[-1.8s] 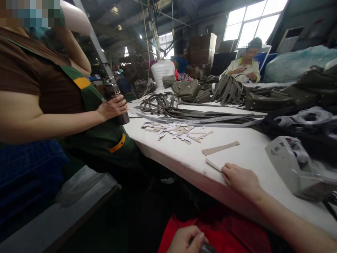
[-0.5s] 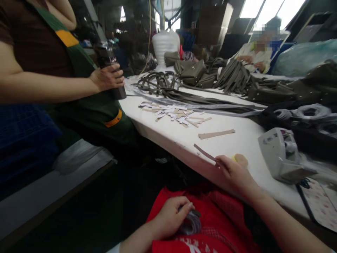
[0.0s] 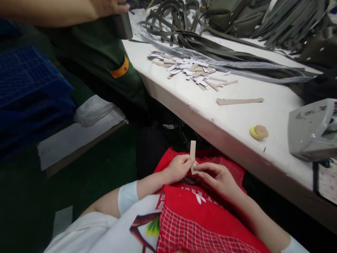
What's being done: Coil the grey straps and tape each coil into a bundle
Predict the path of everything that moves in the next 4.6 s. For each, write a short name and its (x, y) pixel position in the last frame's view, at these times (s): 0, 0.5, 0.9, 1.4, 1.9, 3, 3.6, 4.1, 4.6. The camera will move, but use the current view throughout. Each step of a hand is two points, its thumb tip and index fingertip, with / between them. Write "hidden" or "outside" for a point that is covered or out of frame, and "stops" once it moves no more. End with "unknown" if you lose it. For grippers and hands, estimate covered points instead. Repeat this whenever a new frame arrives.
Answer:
grey strap: (192, 171) (193, 173) (195, 176) (197, 178) (197, 178) (193, 174) (200, 183) stops
short brown and white paper strip: (193, 156) (193, 157) (196, 160) (202, 159) (199, 152) (200, 180) (203, 177) (205, 172) (203, 174)
short brown and white paper strip: hidden hidden hidden (225, 136) (226, 101) stops
left hand: (197, 159)/(196, 169) (195, 159)/(195, 169) (197, 161)/(198, 173) (201, 169)/(200, 175) (199, 165)/(199, 171) (194, 156)/(195, 166) (203, 171)/(204, 177) (205, 173)/(203, 178) (205, 179)/(201, 169)
right hand: (198, 173)/(193, 170) (198, 174)/(198, 173) (201, 173)/(202, 178) (240, 134)/(235, 138) (206, 163)/(194, 154) (205, 188)/(202, 187) (205, 169)/(206, 173) (205, 168)/(203, 174) (205, 175)/(204, 176)

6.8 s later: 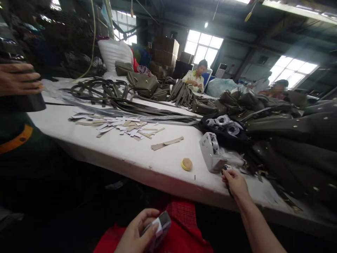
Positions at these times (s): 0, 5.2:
grey strap: (145, 117) (82, 187)
left hand: (158, 224)/(159, 218) (62, 172)/(86, 175)
right hand: (225, 169)/(226, 174) (99, 242)/outside

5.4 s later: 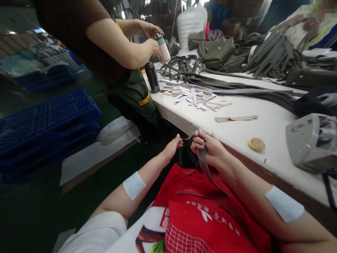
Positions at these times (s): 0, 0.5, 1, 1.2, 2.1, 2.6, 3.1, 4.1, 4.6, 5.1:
grey strap: (199, 144) (191, 159) (195, 176) (190, 178) (193, 181) (192, 181) (179, 154) (175, 140) (191, 144) (180, 133)
left hand: (185, 132)/(190, 142) (184, 167)/(182, 175) (197, 174)/(196, 186) (194, 175)/(194, 188) (192, 179)/(187, 192) (185, 177)/(178, 193) (174, 131)/(178, 130) (170, 121)/(177, 120) (187, 137)/(197, 149) (183, 133)/(187, 126)
right hand: (197, 130)/(197, 135) (208, 141)/(205, 143) (200, 172)/(208, 180) (196, 177)/(204, 182) (197, 179)/(206, 184) (203, 183)/(200, 181) (184, 179)/(180, 197) (178, 160)/(182, 173) (198, 145)/(192, 136) (182, 174)/(185, 186)

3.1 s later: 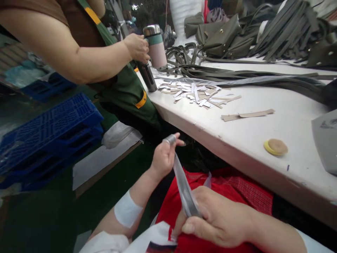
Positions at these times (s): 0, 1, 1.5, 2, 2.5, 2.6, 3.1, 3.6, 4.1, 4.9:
grey strap: (181, 176) (175, 156) (194, 157) (180, 147) (199, 163) (192, 154) (202, 160) (183, 140) (205, 163) (207, 183)
left hand: (173, 143)/(178, 140) (166, 133)/(176, 130) (190, 152)/(202, 165) (183, 148)/(189, 136) (194, 152)/(210, 168) (185, 145)/(202, 149) (197, 155)/(207, 171) (172, 130)/(194, 135) (204, 159)/(198, 174) (211, 170)/(216, 164)
right hand: (188, 222)/(184, 241) (180, 183)/(186, 195) (204, 158)/(196, 146) (186, 203)/(191, 215) (204, 167)/(197, 162) (193, 179)/(192, 185) (213, 157)/(206, 144) (192, 172)/(193, 180) (216, 163)/(216, 167) (205, 181)/(206, 182)

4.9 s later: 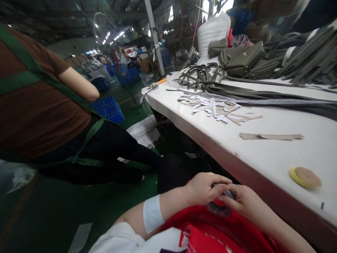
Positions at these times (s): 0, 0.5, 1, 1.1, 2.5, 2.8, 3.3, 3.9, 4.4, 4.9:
grey strap: (221, 199) (225, 200) (238, 222) (238, 214) (319, 203) (302, 195) (263, 178) (256, 181) (241, 170) (238, 180)
short brown and white paper strip: (250, 136) (250, 136) (250, 136) (250, 136) (250, 136) (250, 136) (250, 136) (250, 136) (254, 132) (265, 182)
left hand: (228, 186)/(232, 182) (225, 183)/(230, 187) (235, 212)/(237, 214) (239, 205)/(241, 212) (336, 194)/(333, 206) (325, 188)/(318, 200) (280, 170)/(278, 181) (265, 170)/(262, 183) (250, 159)/(248, 171) (244, 164)/(243, 179)

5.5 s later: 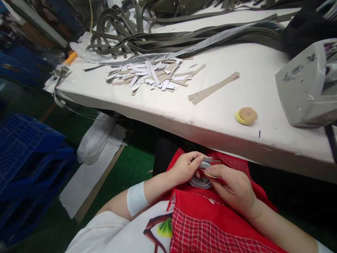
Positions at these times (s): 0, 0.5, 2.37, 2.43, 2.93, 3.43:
grey strap: (202, 174) (208, 189) (201, 171) (202, 173) (214, 165) (225, 157)
short brown and white paper strip: (210, 173) (211, 179) (208, 169) (210, 167) (214, 163) (218, 158)
left hand: (204, 156)/(207, 159) (213, 177)/(211, 184) (213, 171)/(213, 166) (215, 164)/(215, 163) unknown
right hand: (211, 177)/(206, 178) (210, 166)/(212, 171) (216, 184)/(206, 167) (218, 183)/(208, 166) outside outside

